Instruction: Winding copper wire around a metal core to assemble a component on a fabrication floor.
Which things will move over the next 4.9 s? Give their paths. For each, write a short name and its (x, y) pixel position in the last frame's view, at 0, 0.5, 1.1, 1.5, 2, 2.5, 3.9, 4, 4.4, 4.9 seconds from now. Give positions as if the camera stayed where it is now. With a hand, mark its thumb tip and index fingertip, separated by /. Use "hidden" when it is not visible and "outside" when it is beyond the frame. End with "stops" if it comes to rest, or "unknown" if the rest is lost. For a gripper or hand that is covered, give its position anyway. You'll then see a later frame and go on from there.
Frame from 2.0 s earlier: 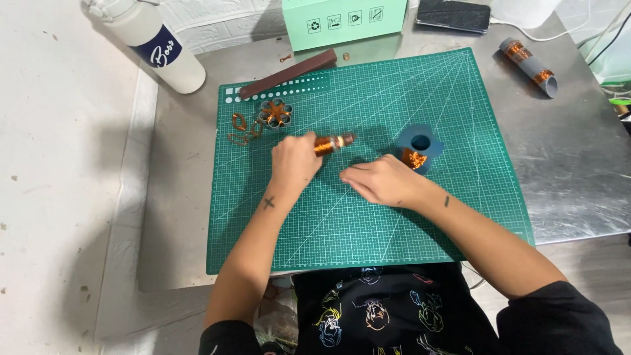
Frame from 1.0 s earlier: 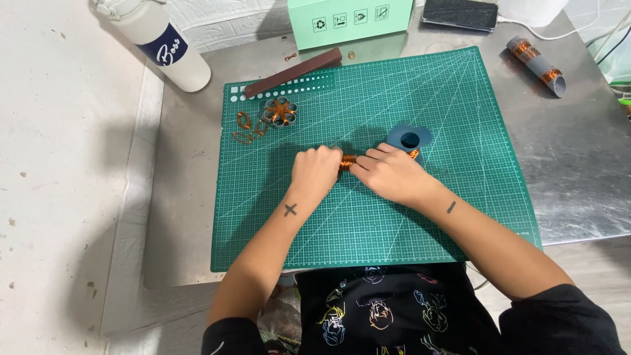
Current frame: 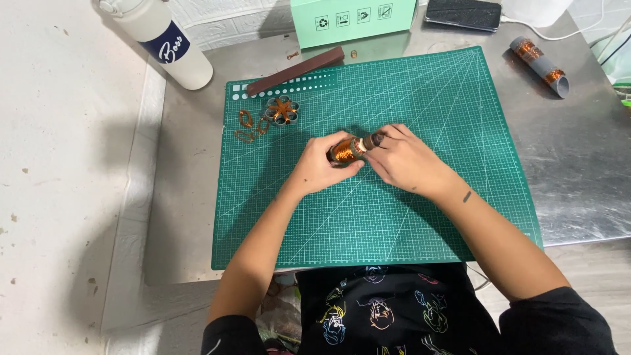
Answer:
metal core wound with copper wire: (351, 149) (329, 125) (203, 101) (143, 112) (318, 124) (337, 131) (364, 148) (348, 133) (370, 165) (349, 145)
blue spool of copper wire: (394, 143) (382, 141) (415, 155) (481, 116) (483, 121) stops
left hand: (358, 167)/(358, 151) (344, 134)/(340, 130) (220, 100)/(218, 105) (159, 103)/(164, 117) (337, 131)/(331, 122) (341, 147)/(340, 140) (352, 154)/(358, 135) (338, 143)/(341, 125) (357, 167)/(367, 150) (335, 156)/(340, 140)
right hand: (368, 156)/(373, 160) (372, 161)/(368, 137) (400, 178)/(392, 122) (456, 138)/(456, 84) (358, 158)/(353, 111) (360, 154)/(352, 153) (373, 147)/(362, 147) (363, 157)/(353, 163) (387, 132)/(379, 135) (370, 150)/(362, 156)

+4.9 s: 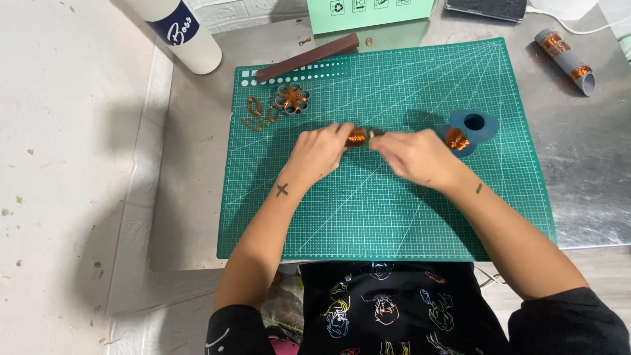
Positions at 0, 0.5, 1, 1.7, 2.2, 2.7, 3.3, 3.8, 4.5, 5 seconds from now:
metal core wound with copper wire: (359, 137) (373, 139) (369, 150) (373, 128) (385, 133) (378, 143) (374, 145) stops
left hand: (343, 148)/(349, 131) (370, 151)/(374, 129) (355, 145)/(366, 137) (370, 142)/(364, 124) (379, 146)/(372, 112) (351, 126)/(341, 145) (340, 118)/(341, 111) (314, 115)/(325, 83) (300, 106)/(303, 73) (345, 150)/(372, 99)
right hand: (381, 143)/(372, 149) (395, 125)/(387, 126) (378, 148)/(381, 149) (384, 144)/(381, 145) (380, 142)/(405, 154) (374, 150)/(376, 131) stops

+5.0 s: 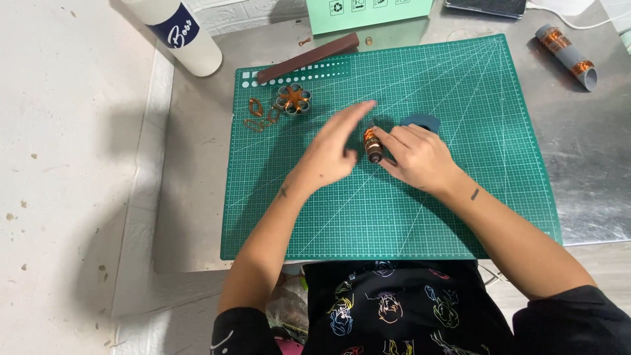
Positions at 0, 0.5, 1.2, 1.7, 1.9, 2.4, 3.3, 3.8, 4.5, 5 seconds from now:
metal core wound with copper wire: (373, 144) (383, 147) (367, 137) (351, 125) (337, 118) (275, 94) (223, 93) (354, 133) (344, 127) (363, 141)
blue spool of copper wire: (417, 131) (417, 131) (417, 131) (402, 146) (398, 138) (441, 120) (498, 96) (498, 102) stops
left hand: (347, 150)/(374, 99) (378, 159)/(393, 122) (381, 154)/(377, 129) (367, 135)/(359, 119) (351, 126)/(343, 113) (290, 97)/(285, 89) (241, 95)/(239, 97) (359, 147)/(358, 132) (351, 143)/(349, 127) (348, 156)/(354, 139)
right hand: (378, 154)/(376, 132) (375, 156)/(385, 144) (375, 151)/(381, 147) (387, 135)/(386, 125) (380, 153)/(384, 122) (405, 134)/(427, 87) (463, 113)/(482, 59) (361, 151)/(363, 141) (373, 155)/(370, 160) (377, 157)/(370, 158)

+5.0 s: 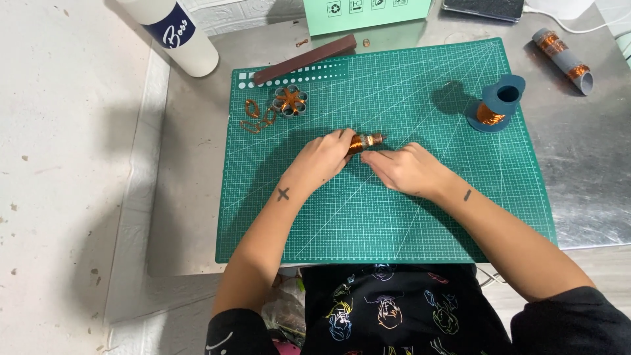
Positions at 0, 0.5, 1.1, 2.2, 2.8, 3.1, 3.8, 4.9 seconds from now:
metal core wound with copper wire: (359, 143) (367, 158) (363, 146) (359, 146) (368, 159) (375, 167) (355, 135) (372, 167)
left hand: (344, 158)/(350, 141) (354, 170)/(358, 148) (361, 163)/(363, 138) (362, 159)/(371, 133) (364, 172)/(370, 152) (371, 181)/(383, 150) (356, 151)/(355, 126) (371, 184)/(377, 155)
right hand: (373, 159)/(366, 161) (387, 146)/(376, 147) (380, 155)/(373, 159) (382, 158)/(374, 161) (387, 146)/(378, 149) (391, 143)/(388, 153) (374, 157)/(373, 162) (391, 140)/(385, 148)

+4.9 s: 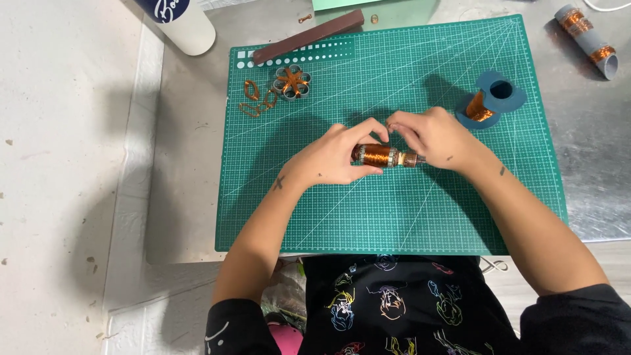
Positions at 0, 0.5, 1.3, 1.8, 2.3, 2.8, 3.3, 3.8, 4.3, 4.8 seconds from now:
metal core wound with copper wire: (382, 156) (359, 124) (371, 148) (373, 144) (361, 120) (346, 104) (287, 74) (138, 72) (231, 67) (365, 122)
blue spool of copper wire: (488, 102) (488, 102) (488, 102) (488, 102) (488, 102) (451, 109) (469, 117) (500, 99) stops
left hand: (380, 174)/(387, 143) (360, 139)/(360, 114) (366, 165)/(370, 142) (380, 161)/(389, 132) (371, 137)/(369, 114) (361, 116)/(356, 100) (304, 81)/(290, 62) (153, 67)/(158, 67) (252, 65)/(245, 55) (375, 137)/(371, 113)
right hand: (401, 126)/(394, 135) (379, 148)/(378, 152) (387, 127)/(384, 133) (403, 142)/(394, 142) (386, 146)/(385, 135) (410, 124)/(422, 81) (423, 126)/(457, 63) (473, 90)/(519, 32) (453, 73)/(475, 47) (379, 148)/(376, 122)

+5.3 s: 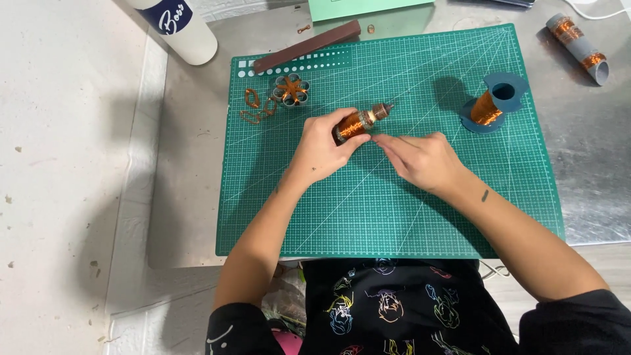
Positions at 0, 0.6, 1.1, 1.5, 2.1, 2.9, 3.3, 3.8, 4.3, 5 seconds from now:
metal core wound with copper wire: (356, 124) (377, 158) (365, 139) (358, 133) (383, 161) (357, 131) (362, 147) (379, 162) (356, 129) (371, 163)
left hand: (364, 139)/(358, 117) (377, 172)/(381, 149) (373, 152)/(379, 125) (362, 148)/(366, 127) (384, 176)/(388, 151) (360, 143)/(360, 121) (366, 158)/(368, 141) (382, 178)/(390, 147) (363, 140)/(363, 122) (377, 180)/(376, 151)
right hand: (386, 143)/(376, 139) (394, 134)/(388, 133) (389, 149)/(386, 156) (386, 152)/(377, 153) (402, 124)/(395, 132) (385, 153)/(377, 155) (384, 148)/(377, 149) (395, 134)/(398, 148) (384, 148)/(370, 148) (391, 139)/(378, 140)

